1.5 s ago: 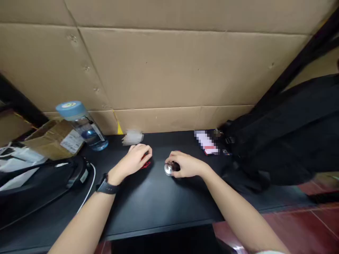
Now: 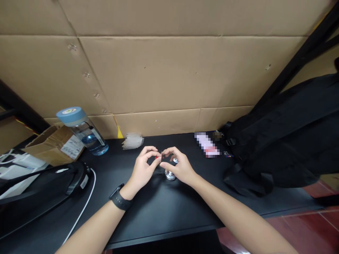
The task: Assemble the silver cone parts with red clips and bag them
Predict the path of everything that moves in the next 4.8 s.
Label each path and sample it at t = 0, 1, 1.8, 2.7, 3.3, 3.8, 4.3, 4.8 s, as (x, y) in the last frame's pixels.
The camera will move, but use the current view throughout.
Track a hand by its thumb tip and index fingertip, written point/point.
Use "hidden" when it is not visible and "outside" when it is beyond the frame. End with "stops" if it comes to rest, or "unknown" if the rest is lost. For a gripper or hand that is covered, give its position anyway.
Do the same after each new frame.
silver cone part: (174, 161) (174, 161) (175, 159) (163, 160) (167, 156) (170, 151) (175, 150) (177, 157)
silver cone part: (162, 158) (166, 162) (161, 160) (161, 159) (166, 155) (168, 151) (172, 150) (176, 158)
small red clip: hidden hidden (179, 156) (175, 155) (171, 155) (174, 151) (177, 150) (178, 155)
small red clip: (159, 156) (168, 163) (158, 158) (159, 157) (162, 158) (165, 152) (171, 152) hidden
small clear plastic bag: hidden hidden hidden hidden hidden (133, 145) (162, 156) (164, 151)
left hand: (160, 157)/(161, 158) (166, 168)/(167, 163) (158, 159)/(159, 161) (161, 158)/(160, 157) (129, 150)/(130, 147) (125, 143)/(126, 144) (158, 162)/(160, 156) (159, 164)/(168, 161)
right hand: (161, 164)/(163, 155) (169, 161)/(169, 165) (180, 158)/(179, 160) (164, 158)/(162, 150) (165, 162)/(163, 150) (169, 157)/(166, 145) (172, 156)/(169, 145) (178, 163)/(175, 158)

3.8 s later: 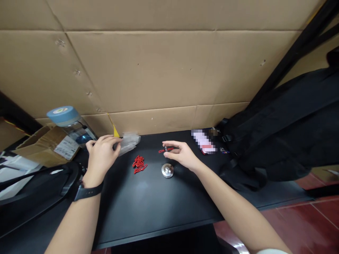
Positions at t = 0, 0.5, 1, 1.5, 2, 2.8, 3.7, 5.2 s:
silver cone part: (166, 150) (170, 149) (173, 155) (171, 156) (165, 153) (161, 148) (159, 156) (145, 139)
silver cone part: (164, 150) (168, 149) (172, 156) (170, 157) (164, 154) (161, 149) hidden hidden
small clear plastic bag: (129, 144) (159, 154) (160, 149) (162, 149) (160, 149) (162, 152) (159, 156) (145, 139)
left hand: (120, 143)/(122, 143) (155, 160)/(157, 154) (156, 163)/(164, 159) (154, 165)/(167, 160) (152, 166)/(168, 161) (155, 156)/(157, 155) (156, 158)/(157, 155) (137, 163)/(140, 161)
right hand: (165, 156)/(162, 144) (168, 155)/(165, 143) (174, 161)/(172, 156) (171, 162)/(172, 158) (169, 156)/(168, 155) (170, 152)/(167, 151) (164, 160)/(159, 155) (156, 146)/(146, 141)

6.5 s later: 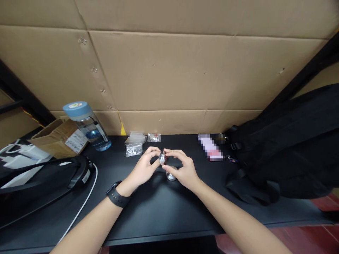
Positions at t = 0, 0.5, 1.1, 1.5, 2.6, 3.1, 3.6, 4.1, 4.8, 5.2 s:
silver cone part: (163, 158) (164, 157) (165, 160) (170, 157) (177, 159) (177, 159) (177, 159) hidden hidden (177, 160)
silver cone part: hidden hidden hidden (172, 173) (171, 169) (165, 156) (164, 158) (164, 158) (165, 162) (161, 162)
small red clip: (159, 157) (165, 158) (167, 160) (172, 156) hidden hidden hidden hidden hidden (178, 158)
small red clip: hidden hidden hidden hidden (156, 159) (160, 154) (160, 155) (165, 160) (168, 162) (162, 159)
left hand: (164, 159)/(165, 161) (162, 159)/(164, 160) (161, 157)/(164, 155) (159, 158)/(163, 150) (158, 161)/(156, 162) (163, 158)/(160, 156) (163, 159)/(156, 158) (161, 159)/(159, 162) (167, 168)/(166, 156) (163, 160)/(162, 158)
right hand: (164, 167)/(165, 156) (162, 167)/(166, 160) (169, 160)/(169, 163) (175, 154)/(174, 157) (173, 175)/(168, 169) (167, 166)/(168, 151) (165, 168)/(169, 154) (168, 162)/(167, 164) (171, 162)/(169, 163) (174, 162)/(171, 154)

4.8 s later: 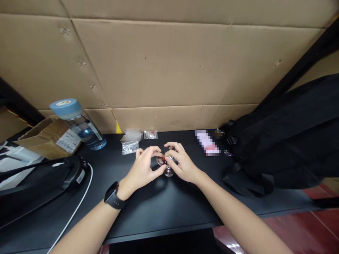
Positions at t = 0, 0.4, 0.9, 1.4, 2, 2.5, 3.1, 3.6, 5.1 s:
silver cone part: hidden (174, 156) (165, 155) (165, 157) (167, 153) (168, 151) (170, 149) (172, 147) (183, 140)
silver cone part: (161, 159) (157, 159) (162, 155) (164, 156) (166, 152) (167, 151) (169, 149) (171, 147) (182, 140)
small red clip: hidden (175, 155) (169, 153) (170, 153) (171, 152) (172, 151) (174, 149) (176, 148) hidden
small red clip: (164, 159) (159, 156) (159, 154) (160, 155) (162, 153) (164, 152) (165, 150) (168, 147) (179, 141)
small clear plastic bag: (130, 147) (130, 147) (130, 147) (130, 147) (132, 147) (131, 152) (126, 156) (150, 142) (169, 150)
left hand: (163, 165)/(162, 153) (159, 157)/(158, 156) (158, 155)/(156, 151) (161, 157)/(158, 152) (133, 152)/(132, 147) (123, 162)/(122, 160) (128, 163)/(120, 164) (145, 148)/(144, 150) (160, 159)/(170, 154)
right hand: (167, 159)/(165, 160) (170, 159)/(168, 151) (168, 153)/(168, 154) (166, 156)/(163, 152) (165, 162)/(163, 149) (167, 159)/(166, 147) (169, 157)/(167, 145) (172, 155)/(171, 142) (180, 143)/(185, 136)

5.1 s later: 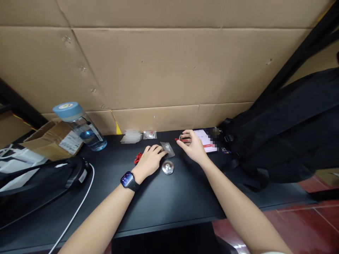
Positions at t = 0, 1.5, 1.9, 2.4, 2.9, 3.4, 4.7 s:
silver cone part: (181, 139) (176, 150) (168, 151) (164, 150) (162, 146) (162, 146) (160, 147)
silver cone part: (180, 139) (175, 151) (167, 152) (164, 151) (162, 146) (162, 147) hidden
small clear plastic bag: (167, 149) (162, 145) (162, 146) (161, 146) (163, 149) (163, 147) (160, 147)
left hand: (159, 157)/(169, 153) (167, 161)/(171, 156) (167, 162)/(171, 160) (167, 161)/(171, 161) (154, 156)/(161, 155) (157, 152)/(157, 153) (155, 152)/(159, 142)
right hand: (178, 141)/(183, 135) (171, 156)/(173, 151) (172, 154)/(170, 151) (169, 152)/(168, 151) (165, 149)/(165, 144) (169, 148)/(168, 149) (165, 150)/(160, 143)

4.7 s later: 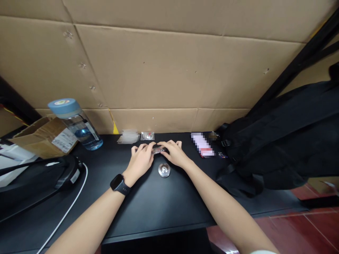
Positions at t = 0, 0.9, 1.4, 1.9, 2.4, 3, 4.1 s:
silver cone part: (157, 149) (162, 142) (159, 137) stops
small clear plastic bag: (157, 149) (163, 142) (159, 137) stops
left hand: (152, 154)/(156, 144) (135, 142)/(134, 137) (153, 171)/(173, 174) (178, 212)/(205, 216) (149, 151)/(153, 151) (135, 173)/(134, 175) (140, 176)/(139, 179)
right hand: (162, 152)/(157, 145) (163, 148)/(160, 146) (139, 208)/(135, 205) (170, 205)/(151, 197) (157, 192)/(150, 192) (167, 157)/(169, 162) (177, 151)/(177, 152)

